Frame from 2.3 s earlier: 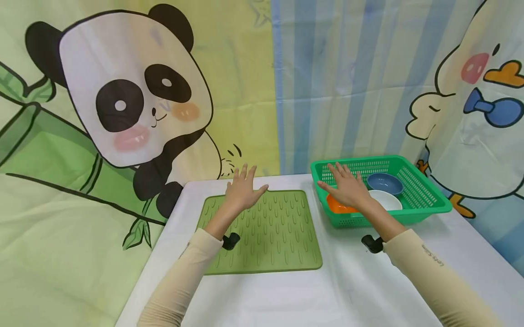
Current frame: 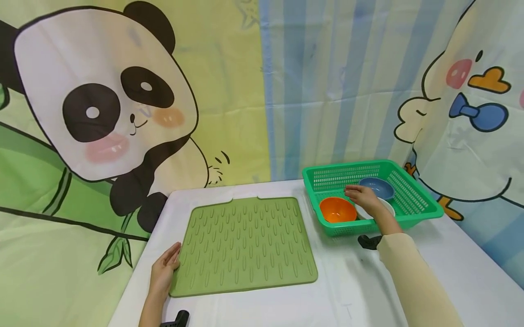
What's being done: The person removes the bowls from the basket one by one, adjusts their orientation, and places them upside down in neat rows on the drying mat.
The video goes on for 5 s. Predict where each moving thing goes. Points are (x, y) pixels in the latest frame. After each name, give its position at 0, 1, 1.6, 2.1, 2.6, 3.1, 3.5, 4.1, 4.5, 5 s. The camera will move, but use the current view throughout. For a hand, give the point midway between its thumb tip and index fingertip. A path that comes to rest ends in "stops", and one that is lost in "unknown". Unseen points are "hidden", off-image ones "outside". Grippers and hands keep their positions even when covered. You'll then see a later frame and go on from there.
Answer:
orange bowl: (338, 211) (339, 211) (339, 209) (344, 199) (331, 189) (306, 197) (301, 200) (298, 202) (300, 206) (299, 209)
left hand: (174, 254) (175, 254) (175, 254) (175, 253) (175, 254) (175, 253) (180, 241) (271, 206) (281, 208) (284, 210)
right hand: (345, 190) (345, 203) (346, 202) (353, 192) (339, 178) (312, 181) (306, 184) (302, 186) (303, 188) (301, 191)

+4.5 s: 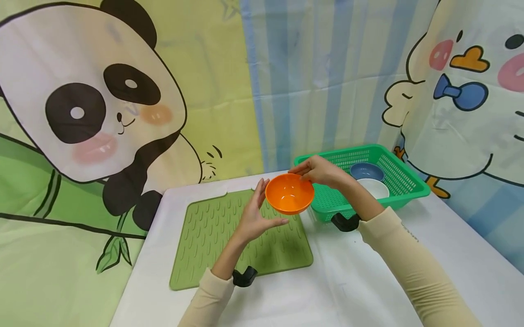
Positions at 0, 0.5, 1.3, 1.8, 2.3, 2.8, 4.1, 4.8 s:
right hand: (293, 177) (292, 180) (299, 173) (299, 188) (297, 189) (296, 183) (298, 186) (295, 189)

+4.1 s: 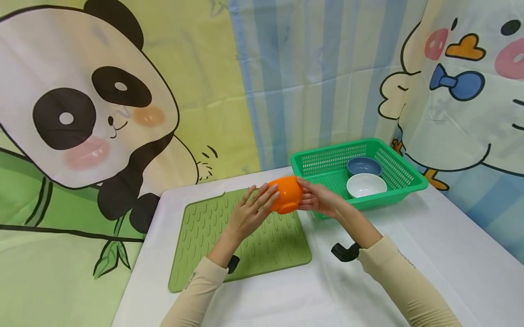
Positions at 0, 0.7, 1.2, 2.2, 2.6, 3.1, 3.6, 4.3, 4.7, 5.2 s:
orange bowl: (284, 194) (283, 195) (281, 194) (273, 197) (267, 201) (232, 202) (227, 204) (224, 212) stops
left hand: (273, 200) (270, 197) (269, 196) (265, 200) (259, 203) (223, 204) (218, 205) (216, 213) stops
right hand: (293, 184) (290, 187) (290, 185) (281, 198) (274, 201) (236, 200) (230, 201) (228, 209) stops

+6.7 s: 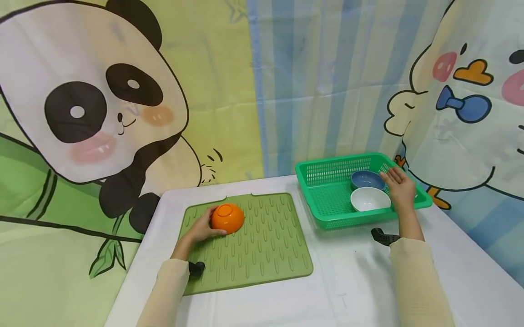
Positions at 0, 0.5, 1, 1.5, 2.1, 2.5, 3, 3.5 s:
right hand: (388, 170) (390, 172) (385, 172) (385, 179) (384, 186) (384, 191) unknown

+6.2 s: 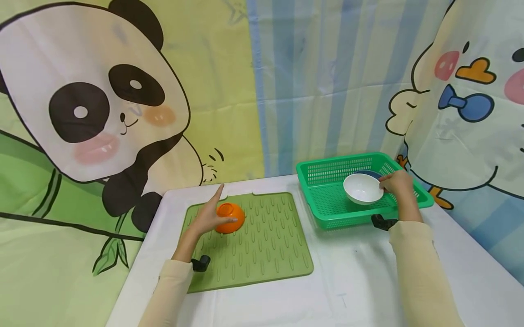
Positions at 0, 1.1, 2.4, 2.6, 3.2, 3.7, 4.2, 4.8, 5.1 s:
white bowl: (363, 189) (304, 195) (295, 192) (296, 194) (295, 195) (294, 194) (292, 191) (295, 214) (294, 217)
left hand: (228, 203) (295, 196) (282, 193) (282, 194) (283, 194) (275, 194) (278, 205) (284, 210) (287, 215)
right hand: (378, 184) (316, 183) (312, 192) (310, 195) (308, 197) (310, 193) (305, 193) (303, 205) (301, 208)

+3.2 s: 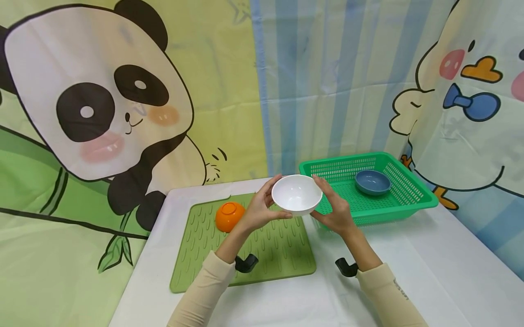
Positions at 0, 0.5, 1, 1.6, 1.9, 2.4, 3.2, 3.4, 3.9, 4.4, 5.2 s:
white bowl: (297, 194) (297, 193) (295, 190) (297, 213) (296, 217) (293, 219) (285, 214) (283, 214) (275, 209) (271, 208) (273, 215)
left hand: (285, 193) (277, 193) (281, 204) (287, 210) (289, 214) (289, 218) (280, 214) (278, 214) (271, 209) (267, 208) (269, 214)
right hand: (311, 196) (312, 192) (308, 193) (305, 204) (303, 208) (302, 210) (292, 209) (290, 210) (280, 206) (275, 205) (276, 211)

